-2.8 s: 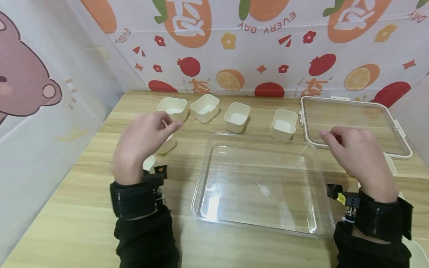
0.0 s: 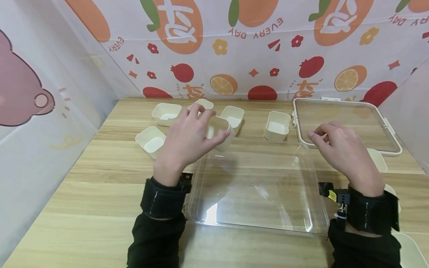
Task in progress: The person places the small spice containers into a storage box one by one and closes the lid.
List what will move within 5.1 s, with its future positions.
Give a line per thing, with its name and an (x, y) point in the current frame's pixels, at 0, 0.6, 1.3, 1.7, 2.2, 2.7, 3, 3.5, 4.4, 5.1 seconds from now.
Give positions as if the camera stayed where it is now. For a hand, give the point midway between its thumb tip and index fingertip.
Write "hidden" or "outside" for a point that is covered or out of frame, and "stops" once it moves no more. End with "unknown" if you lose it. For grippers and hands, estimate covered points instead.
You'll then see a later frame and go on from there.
small cream spice container: (219, 131) (225, 138) (230, 146) (229, 146) (225, 160) (224, 163) (223, 158) (222, 153) stops
left hand: (210, 124) (218, 130) (225, 141) (224, 141) (219, 152) (216, 162) (209, 156) (207, 150) (211, 149) (208, 147)
right hand: (301, 136) (300, 137) (300, 137) (300, 137) (302, 136) (302, 137) (302, 137) (302, 138) (302, 160) (300, 160)

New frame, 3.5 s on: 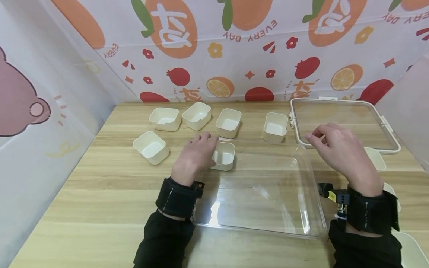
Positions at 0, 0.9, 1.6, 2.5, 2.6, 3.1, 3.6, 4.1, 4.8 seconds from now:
small cream spice container: (151, 147) (151, 147) (151, 147) (151, 147) (151, 147) (151, 147) (151, 147) (152, 154) (163, 150)
left hand: (204, 153) (209, 152) (206, 151) (207, 151) (207, 151) (171, 131) (142, 137) (127, 146) (139, 152)
right hand: (299, 139) (300, 161) stops

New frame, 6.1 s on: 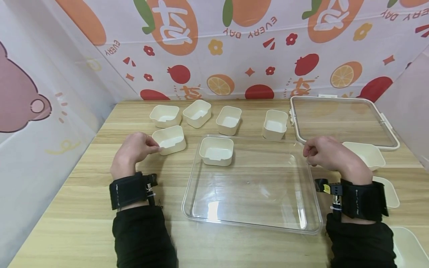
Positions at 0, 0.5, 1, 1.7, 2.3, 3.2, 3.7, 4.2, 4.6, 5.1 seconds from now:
small cream spice container: (170, 140) (169, 133) (174, 122) (206, 116) (220, 115) (245, 121) (256, 127) (259, 136) (257, 143) (254, 148)
left hand: (147, 150) (147, 141) (150, 131) (177, 124) (190, 125) (217, 131) (226, 137) (228, 145) (229, 149) (227, 152)

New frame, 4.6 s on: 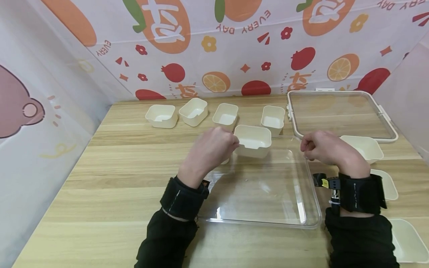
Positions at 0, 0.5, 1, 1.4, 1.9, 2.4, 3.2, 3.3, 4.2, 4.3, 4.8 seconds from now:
small cream spice container: (252, 141) (249, 146) (247, 151) stops
left hand: (226, 148) (224, 151) (222, 155) (221, 156) (222, 160) (223, 158) (223, 159) (223, 158) (224, 148) (221, 146) (202, 134)

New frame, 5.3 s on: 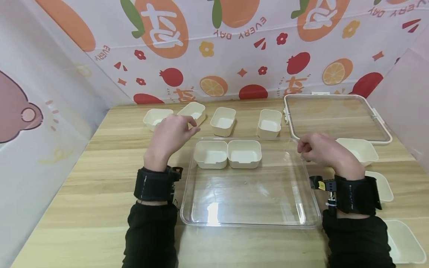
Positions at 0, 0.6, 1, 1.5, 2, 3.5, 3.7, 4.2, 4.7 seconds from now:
left hand: (185, 129) (165, 122) (157, 121) (154, 122) (150, 125) stops

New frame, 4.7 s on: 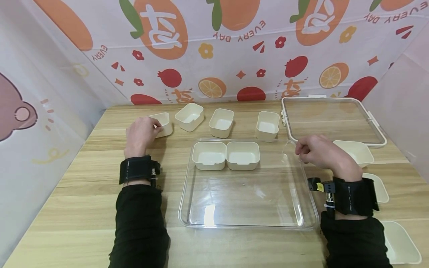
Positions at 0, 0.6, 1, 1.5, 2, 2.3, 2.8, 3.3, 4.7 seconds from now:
small cream spice container: (158, 124) (156, 119) (155, 111) (156, 108) (161, 105) (170, 105) (176, 105) (180, 104) (197, 107)
left hand: (148, 128) (145, 122) (146, 116) (149, 113) (153, 111) (162, 111) (168, 111) (172, 112) (187, 117)

